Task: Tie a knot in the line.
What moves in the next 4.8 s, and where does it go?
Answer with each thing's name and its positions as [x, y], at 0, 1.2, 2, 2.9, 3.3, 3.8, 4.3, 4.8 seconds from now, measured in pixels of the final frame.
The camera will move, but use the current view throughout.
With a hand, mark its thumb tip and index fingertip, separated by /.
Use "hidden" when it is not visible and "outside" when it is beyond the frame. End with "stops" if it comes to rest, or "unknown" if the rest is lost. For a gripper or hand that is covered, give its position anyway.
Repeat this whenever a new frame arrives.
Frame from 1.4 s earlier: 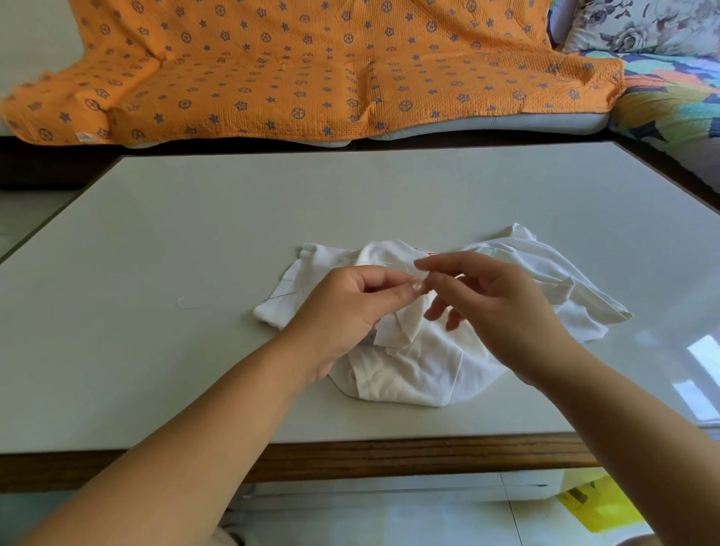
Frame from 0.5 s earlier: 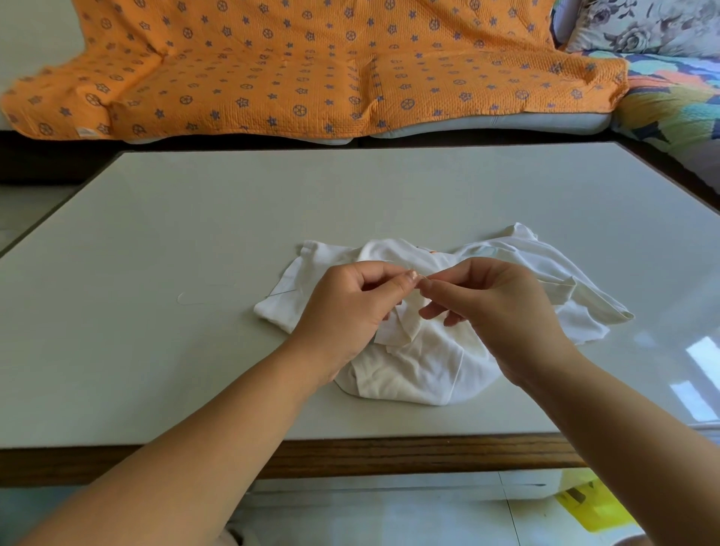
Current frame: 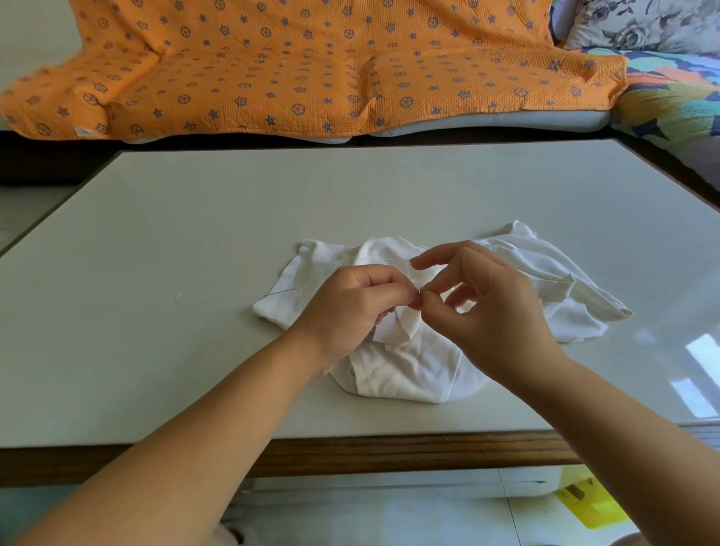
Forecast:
sewing needle with white thread: [420, 293] [418, 276] [420, 279] stops
left hand: [418, 290]/[424, 308] [405, 271]/[411, 274] [413, 280]/[418, 281] [411, 278]/[417, 280] [405, 282]/[414, 288] [407, 279]/[413, 286] [413, 279]/[418, 282] [418, 282]/[422, 287]
right hand: [420, 296]/[433, 298] [423, 286]/[424, 284] [423, 285]/[424, 284] [424, 286]/[428, 286] [421, 289]/[424, 289] [421, 287]/[424, 289] [428, 283]/[428, 284] [424, 293]/[414, 275]

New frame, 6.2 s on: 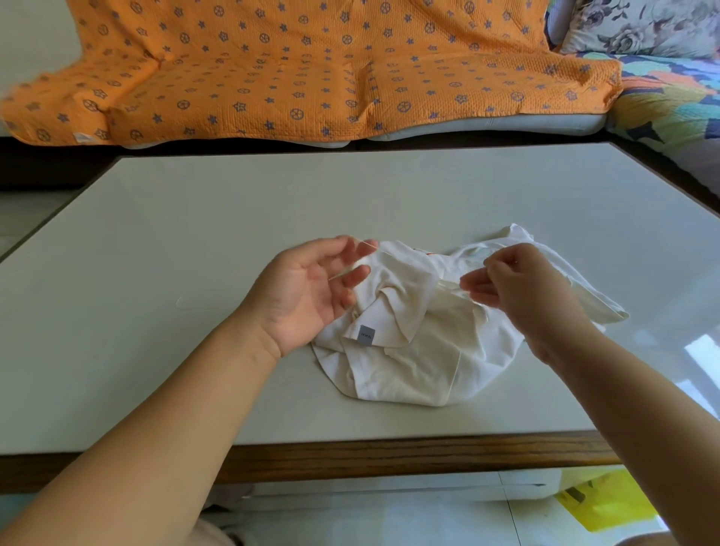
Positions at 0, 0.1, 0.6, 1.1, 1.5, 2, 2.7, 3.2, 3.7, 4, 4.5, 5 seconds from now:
white shirt: [430, 319] [430, 319] [430, 319] [430, 319] [430, 319] [430, 319] [430, 319] [430, 319] [430, 319] [430, 317] [412, 299] [422, 303]
sewing needle with white thread: [456, 265] [457, 264] [480, 273] [464, 237] [394, 276] [394, 275] [441, 236] [516, 225] [543, 212] [441, 274] [429, 261] [461, 230]
left hand: [351, 245]/[355, 248] [336, 232]/[339, 235] [309, 222]/[329, 215] [330, 218]/[379, 245] [362, 229]/[418, 269] [371, 236]/[418, 277] [382, 307]/[397, 313] [345, 313]/[344, 338] [367, 280]/[363, 271] [374, 280]/[355, 286] [342, 241]/[351, 249] [371, 267]/[366, 253]
right hand: [501, 266]/[484, 279] [496, 270]/[484, 280] [508, 273]/[503, 283] [467, 245]/[465, 234] [400, 285]/[392, 285] [400, 288]/[392, 283] [459, 247]/[442, 230] [525, 226]/[524, 220] [536, 228]/[524, 217] [449, 274]/[445, 281] [438, 263]/[437, 273] [458, 243]/[454, 250]

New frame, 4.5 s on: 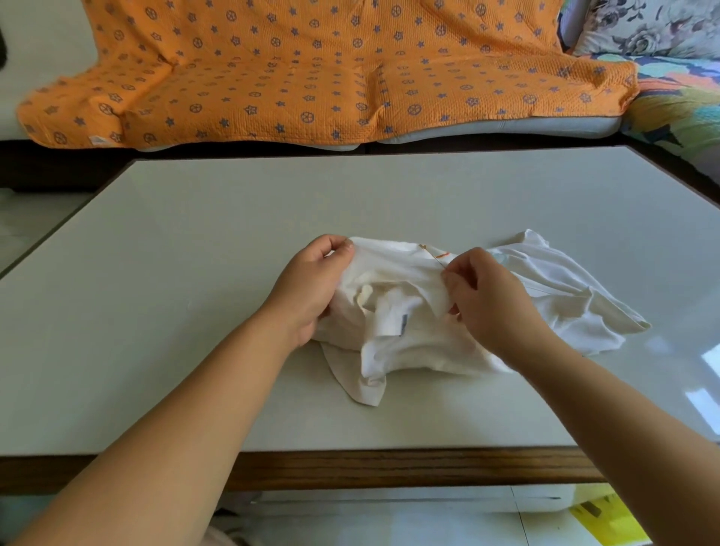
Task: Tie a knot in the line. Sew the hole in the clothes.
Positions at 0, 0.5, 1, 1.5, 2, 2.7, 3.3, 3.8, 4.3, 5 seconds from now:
white shirt: [433, 312] [445, 318] [454, 327] [448, 322] [424, 312] [429, 317] [415, 319] [427, 315] [452, 310] [420, 297]
sewing needle with white thread: [443, 268] [477, 237] [459, 234] [463, 220] [475, 227] [528, 227] [436, 254] [433, 263] [516, 244] [410, 278]
left hand: [355, 247]/[364, 255] [384, 274]/[379, 260] [436, 319]/[428, 260] [444, 322]/[412, 283] [434, 370]/[452, 361] [363, 273]/[378, 244] [379, 280]/[390, 252] [385, 283]/[415, 305] [351, 245]/[384, 244] [363, 239]/[408, 238]
right hand: [453, 270]/[451, 280] [473, 250]/[469, 257] [456, 249]/[452, 253] [454, 236]/[452, 242] [480, 238]/[477, 244] [532, 230]/[528, 228] [447, 258]/[445, 264] [438, 279]/[439, 289] [532, 246]/[523, 248] [415, 290]/[413, 287]

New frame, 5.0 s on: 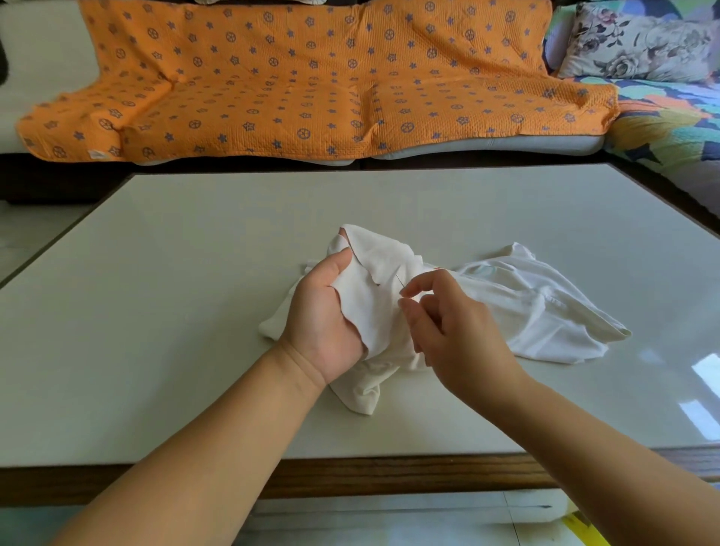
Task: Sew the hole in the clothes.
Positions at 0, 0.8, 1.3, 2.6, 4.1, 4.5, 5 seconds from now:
white shirt: [405, 304] [411, 309] [422, 314] [423, 326] [433, 323] stops
sewing needle with white thread: [401, 289] [420, 276] [451, 283] [436, 294] [459, 287] stops
left hand: [356, 252]/[399, 251] [329, 240]/[362, 244] [346, 295]/[356, 299] [361, 284]/[356, 286] [417, 321]/[417, 316] [388, 314]/[416, 311] [398, 312]/[417, 302]
right hand: [406, 301]/[404, 297] [428, 289]/[425, 299] [460, 284]/[456, 293] [445, 298]/[441, 305] [468, 313]/[441, 310] [441, 318]/[447, 319] [445, 309]/[450, 322]

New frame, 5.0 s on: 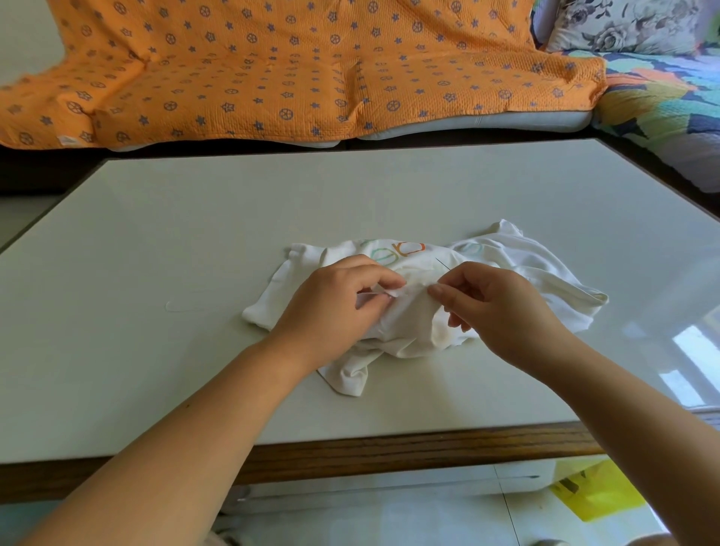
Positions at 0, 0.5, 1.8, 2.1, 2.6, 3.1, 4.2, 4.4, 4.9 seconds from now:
sewing needle with white thread: [443, 265] [442, 266] [441, 263] [437, 257] [431, 261] [429, 262] [424, 286] [420, 292] [414, 293]
left hand: [384, 293]/[403, 282] [394, 291]/[405, 293] [399, 286]/[409, 283] [406, 283]/[412, 290] [399, 273]/[404, 285] [391, 280]/[406, 291] [400, 286]/[402, 284] [401, 286]/[404, 284] [406, 286]/[409, 289]
right hand: [432, 287]/[437, 301] [438, 284]/[442, 303] [436, 292]/[438, 300] [419, 299]/[423, 289] [424, 292]/[427, 301] [422, 294]/[425, 302] [440, 306]/[429, 306] [440, 313]/[421, 309] [439, 311]/[417, 304]

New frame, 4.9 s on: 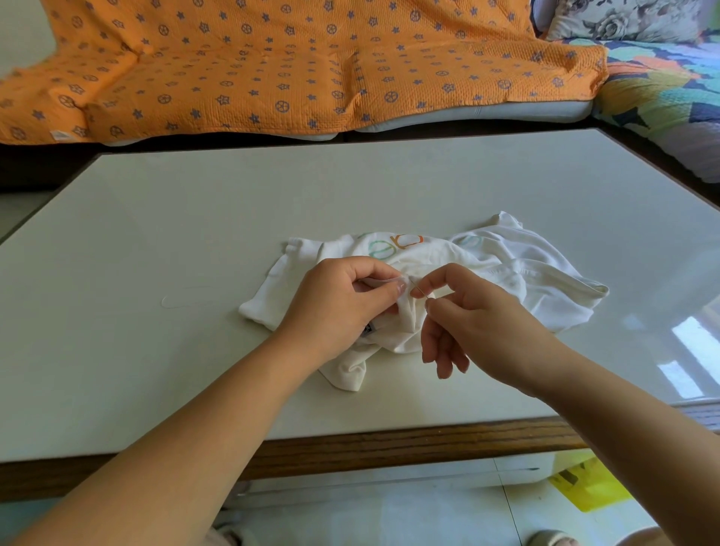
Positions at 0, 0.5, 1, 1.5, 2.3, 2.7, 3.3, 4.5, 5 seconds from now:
white shirt: [415, 301] [416, 298] [415, 299] [426, 299] [429, 295] [427, 294] [424, 293] [408, 306] [412, 302]
sewing needle with white thread: [412, 287] [416, 285] [415, 283] [425, 282] [475, 218] [477, 232] [518, 241] [409, 282] [410, 272]
left hand: [404, 280]/[407, 283] [413, 283]/[421, 279] [410, 286]/[424, 284] [418, 294]/[430, 293] [413, 299]/[424, 296] [405, 301]/[410, 304] [364, 273]/[367, 280] [400, 290]/[406, 293] [382, 292]/[390, 290]
right hand: [437, 304]/[415, 297] [427, 292]/[423, 297] [421, 289]/[411, 288] [434, 263]/[432, 269] [493, 209]/[484, 211] [495, 217]/[488, 223] [543, 227]/[538, 239] [412, 285]/[411, 295] [419, 279]/[421, 284]

